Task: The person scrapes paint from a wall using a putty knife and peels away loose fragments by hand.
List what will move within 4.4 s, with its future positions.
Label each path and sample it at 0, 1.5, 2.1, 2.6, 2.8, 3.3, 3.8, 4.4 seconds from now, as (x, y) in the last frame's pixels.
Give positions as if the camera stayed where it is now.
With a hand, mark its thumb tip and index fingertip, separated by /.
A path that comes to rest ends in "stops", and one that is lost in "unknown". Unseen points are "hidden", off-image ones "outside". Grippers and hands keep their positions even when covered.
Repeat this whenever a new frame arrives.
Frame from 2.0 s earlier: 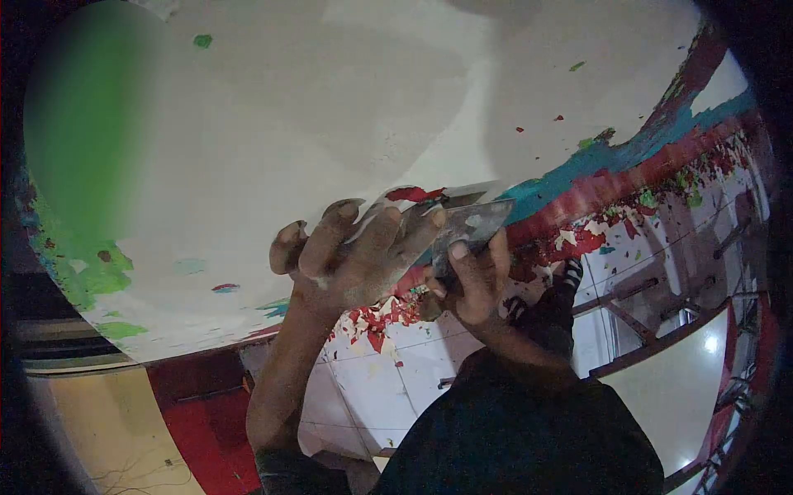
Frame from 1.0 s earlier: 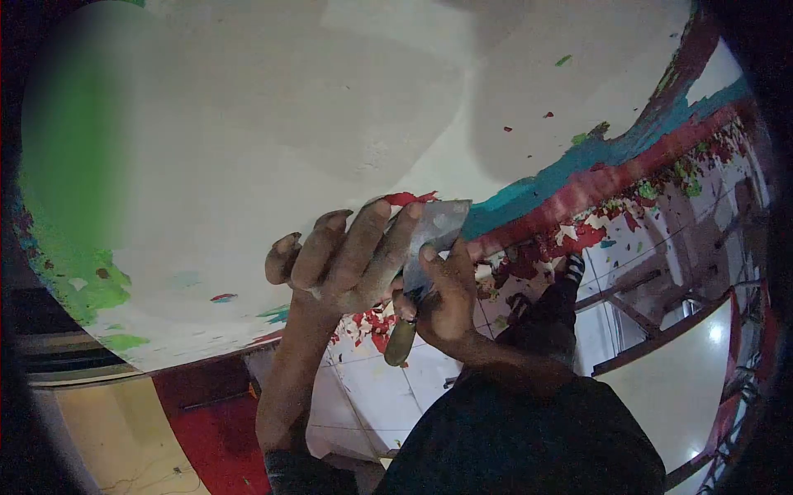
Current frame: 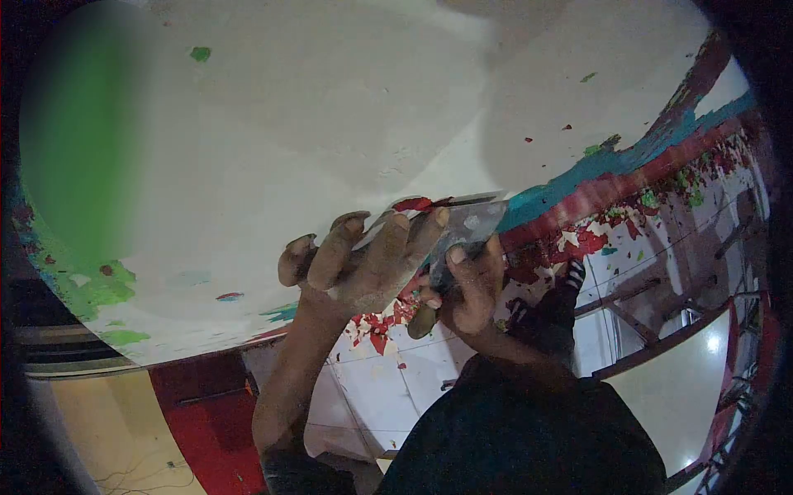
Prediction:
metal putty knife: (458, 241) (451, 241) (467, 244) (479, 249) (478, 256) (490, 260) (480, 250) (451, 239)
left hand: (423, 233)/(436, 214) (415, 230)/(424, 214) (412, 225)/(437, 220) (443, 267)/(447, 236) (442, 269)/(451, 253) (422, 277)/(420, 272) (391, 254)/(392, 263) (427, 240)/(420, 204)
right hand: (456, 247)/(454, 220) (450, 244)/(448, 225) (462, 249)/(465, 219) (463, 265)/(470, 229) (465, 268)/(477, 227) (485, 270)/(490, 249) (478, 262)/(482, 232) (441, 246)/(444, 220)

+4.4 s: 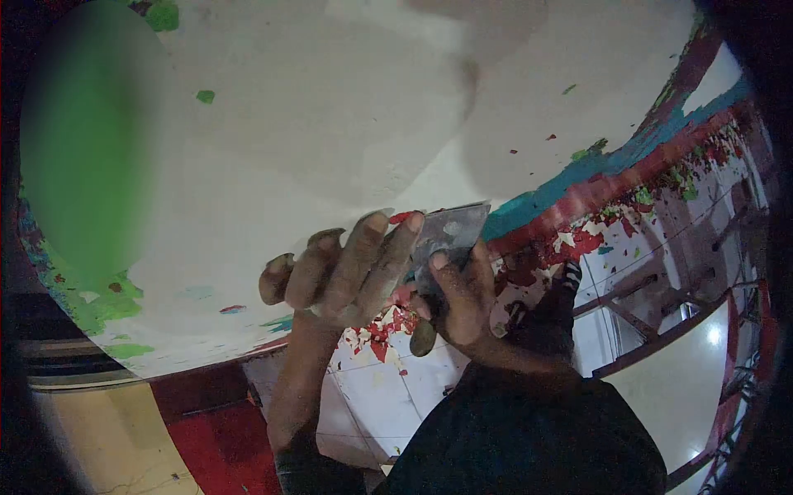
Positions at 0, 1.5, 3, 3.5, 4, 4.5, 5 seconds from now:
metal putty knife: (444, 247) (462, 239) (469, 264) (458, 238) (472, 221) (459, 223) (475, 219)
left hand: (420, 250)/(412, 217) (401, 234)/(403, 229) (380, 261)/(375, 284) (375, 237)/(381, 250) (404, 242)/(385, 221) (418, 244)/(395, 222) (407, 244)/(404, 228)
right hand: (435, 255)/(437, 229) (454, 259)/(458, 229) (463, 274)/(474, 243) (449, 246)/(460, 227) (455, 228)/(476, 214) (443, 239)/(469, 217) (459, 232)/(482, 209)

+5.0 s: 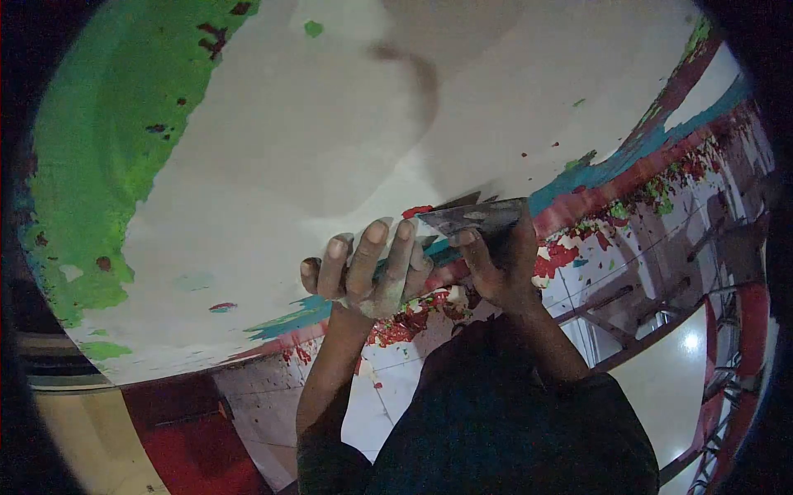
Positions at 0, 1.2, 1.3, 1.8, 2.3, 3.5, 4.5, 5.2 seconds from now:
metal putty knife: (475, 222) (474, 222) (476, 220) (474, 223) (475, 227) (465, 230) (453, 237) (454, 237)
left hand: (410, 243)/(411, 226) (422, 248)/(406, 224) (423, 247)/(407, 224) (437, 259)/(415, 218) (441, 261)/(417, 230) (420, 251)/(410, 235) (393, 233)/(400, 220) (404, 228)/(409, 221)
right hand: (462, 232)/(481, 212) (457, 230)/(482, 213) (458, 233)/(482, 213) (459, 235)/(482, 216) (456, 239)/(477, 216) (448, 247)/(470, 221) (448, 247)/(451, 222) (448, 246)/(452, 220)

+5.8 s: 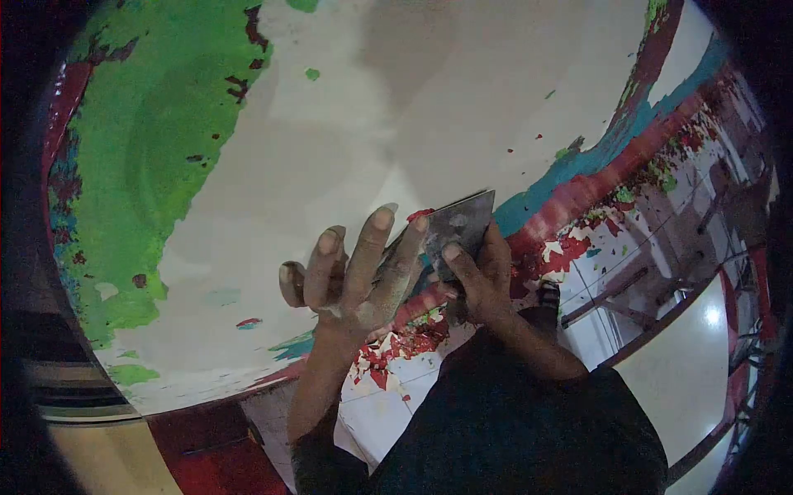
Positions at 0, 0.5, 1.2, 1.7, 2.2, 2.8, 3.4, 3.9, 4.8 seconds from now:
metal putty knife: (456, 238) (458, 238) (473, 244) (453, 243) (454, 245) (447, 253) (456, 243) (471, 245) (437, 258)
left hand: (414, 238)/(421, 223) (429, 250)/(418, 220) (429, 252)/(432, 242) (404, 235)/(402, 220) (395, 242)/(401, 224) (410, 252)/(414, 223) (441, 288)/(417, 220) (424, 253)/(434, 232) (384, 234)/(394, 228)
right hand: (447, 245)/(451, 218) (450, 243)/(454, 213) (463, 254)/(466, 227) (451, 250)/(452, 224) (450, 252)/(451, 225) (441, 256)/(442, 235) (447, 252)/(450, 224) (462, 254)/(472, 221) (436, 259)/(431, 241)

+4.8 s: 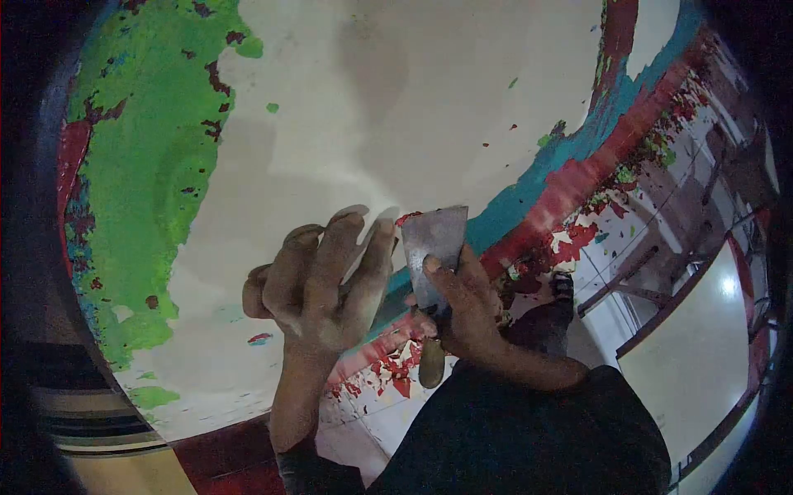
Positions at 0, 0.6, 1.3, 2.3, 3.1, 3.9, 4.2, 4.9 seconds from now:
metal putty knife: (432, 257) (465, 251) (487, 255) (568, 246) (585, 243) (595, 232) (596, 230) (561, 220)
left hand: (375, 239)/(381, 232) (391, 238)/(396, 222) (395, 237)/(421, 203) (406, 258)/(448, 236) (402, 227)/(409, 225) (500, 239)/(504, 238) (414, 231)/(437, 207) (417, 225)/(427, 217)
right hand: (430, 259)/(426, 243) (465, 253)/(465, 233) (487, 259)/(488, 235) (562, 252)/(564, 233) (580, 256)/(581, 230) (590, 241)/(589, 217) (589, 240)/(587, 217) (551, 234)/(558, 193)

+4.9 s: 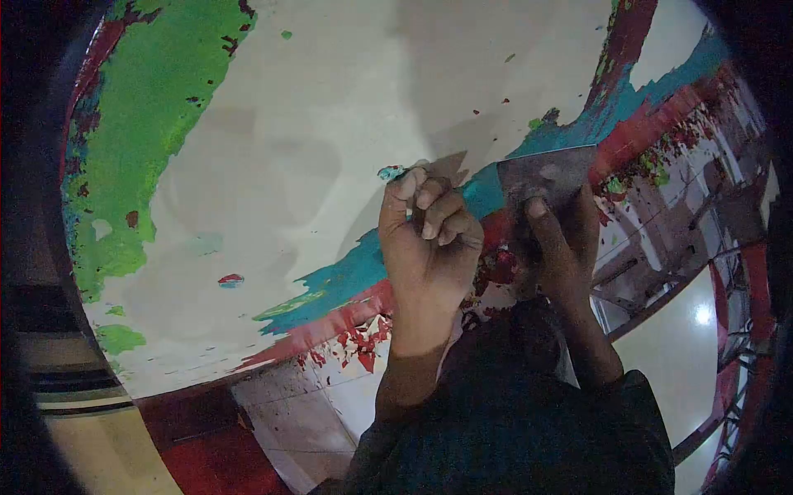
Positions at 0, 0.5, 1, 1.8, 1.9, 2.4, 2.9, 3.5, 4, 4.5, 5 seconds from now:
metal putty knife: (543, 192) (491, 189) (473, 202) (499, 216) (496, 216) (464, 211) (460, 201) (500, 195) (518, 185) (484, 189) (463, 182)
left hand: (401, 176)/(412, 168) (448, 236)/(452, 243) (398, 194)/(410, 172) (406, 176)/(428, 162) (406, 172)/(428, 158) (480, 141)/(479, 129) (389, 206)/(387, 187) (411, 180)/(405, 185) (412, 178)/(409, 181) (422, 205)/(410, 198) (419, 194)/(403, 170)
right hand: (531, 202)/(543, 167) (491, 201)/(499, 180) (470, 210)/(475, 194) (493, 227)/(500, 212) (491, 228)/(499, 212) (460, 223)/(467, 209) (453, 206)/(462, 188) (496, 199)/(507, 174) (513, 190)/(518, 166) (479, 200)/(482, 178) (455, 186)/(465, 170)

